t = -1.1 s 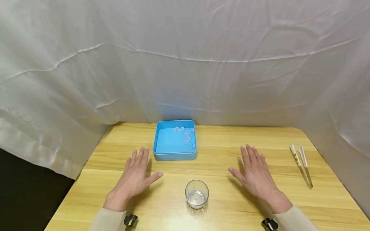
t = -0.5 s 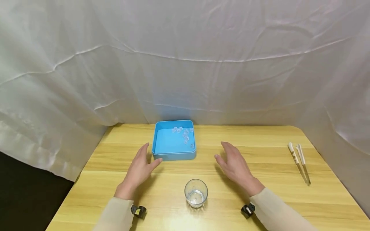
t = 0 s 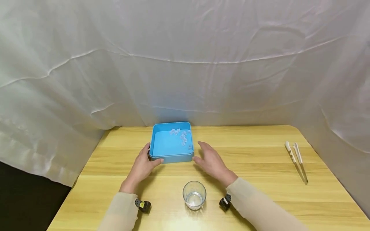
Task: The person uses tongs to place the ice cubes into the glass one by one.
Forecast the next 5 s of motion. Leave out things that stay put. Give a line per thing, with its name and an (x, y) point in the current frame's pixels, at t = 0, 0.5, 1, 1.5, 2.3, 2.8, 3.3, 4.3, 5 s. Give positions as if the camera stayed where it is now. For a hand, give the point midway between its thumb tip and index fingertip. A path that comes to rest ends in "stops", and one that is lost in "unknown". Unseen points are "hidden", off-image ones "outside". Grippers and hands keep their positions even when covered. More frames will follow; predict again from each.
blue square tin: (172, 142) (172, 142) (174, 142) (185, 144) (204, 144) (208, 144) stops
left hand: (157, 150) (158, 150) (160, 150) (169, 151) (185, 151) (190, 151) (190, 150) (189, 151) (188, 153)
right hand: (197, 149) (191, 151) (194, 151) (205, 152) (223, 152) (229, 151) stops

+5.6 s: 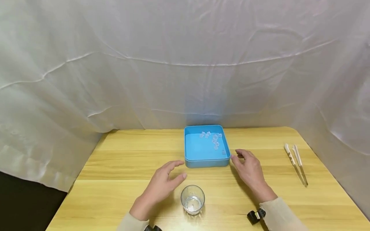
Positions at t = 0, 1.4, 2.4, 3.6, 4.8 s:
clear drinking glass: (193, 200) (193, 199) (194, 194) (193, 185) (197, 180)
left hand: (187, 168) (197, 198) (196, 194) (196, 184) (199, 178)
right hand: (236, 153) (251, 153) (268, 154) (299, 167) (300, 169)

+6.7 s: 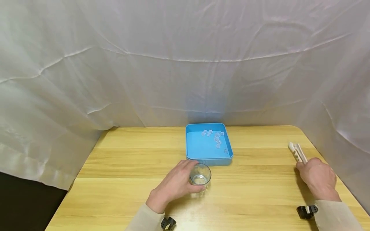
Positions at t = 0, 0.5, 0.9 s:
white-tipped metal tongs: (302, 160) (302, 155) (282, 143)
right hand: (306, 167) (305, 161) (286, 149)

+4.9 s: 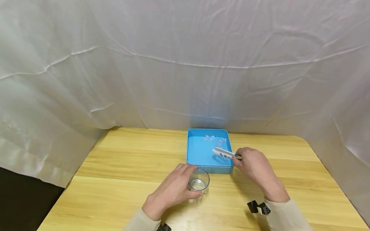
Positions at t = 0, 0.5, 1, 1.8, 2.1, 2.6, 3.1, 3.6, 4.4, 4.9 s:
white-tipped metal tongs: (229, 155) (227, 157) (221, 170) (219, 171) (218, 172) (219, 173) (219, 174) (219, 176) (229, 163) (236, 156)
small clear ice cube: (214, 150) (207, 153) (199, 169) (196, 172) (195, 172) (195, 172) (196, 173) (196, 177) (197, 184) (197, 184)
right hand: (237, 160) (235, 162) (230, 172) (227, 174) (227, 175) (226, 176) (227, 177) (226, 179) (236, 168) (245, 162)

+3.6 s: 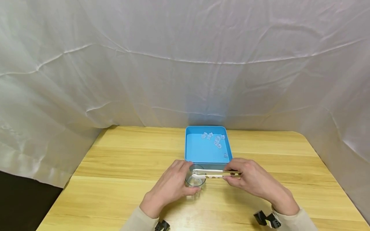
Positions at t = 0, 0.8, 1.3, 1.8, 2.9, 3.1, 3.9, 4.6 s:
white-tipped metal tongs: (217, 174) (227, 161) (234, 153) (232, 152) (229, 154) (228, 153) stops
right hand: (224, 176) (234, 165) (243, 159) (241, 159) (238, 153) (238, 152) (236, 153) (235, 155)

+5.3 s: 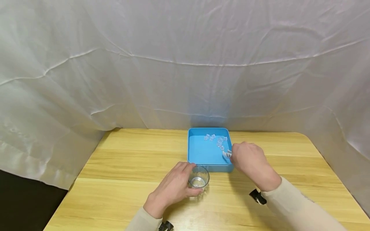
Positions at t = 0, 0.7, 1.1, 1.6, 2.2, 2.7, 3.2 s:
white-tipped metal tongs: (229, 154) (228, 153) (227, 151) (228, 147) (228, 150) stops

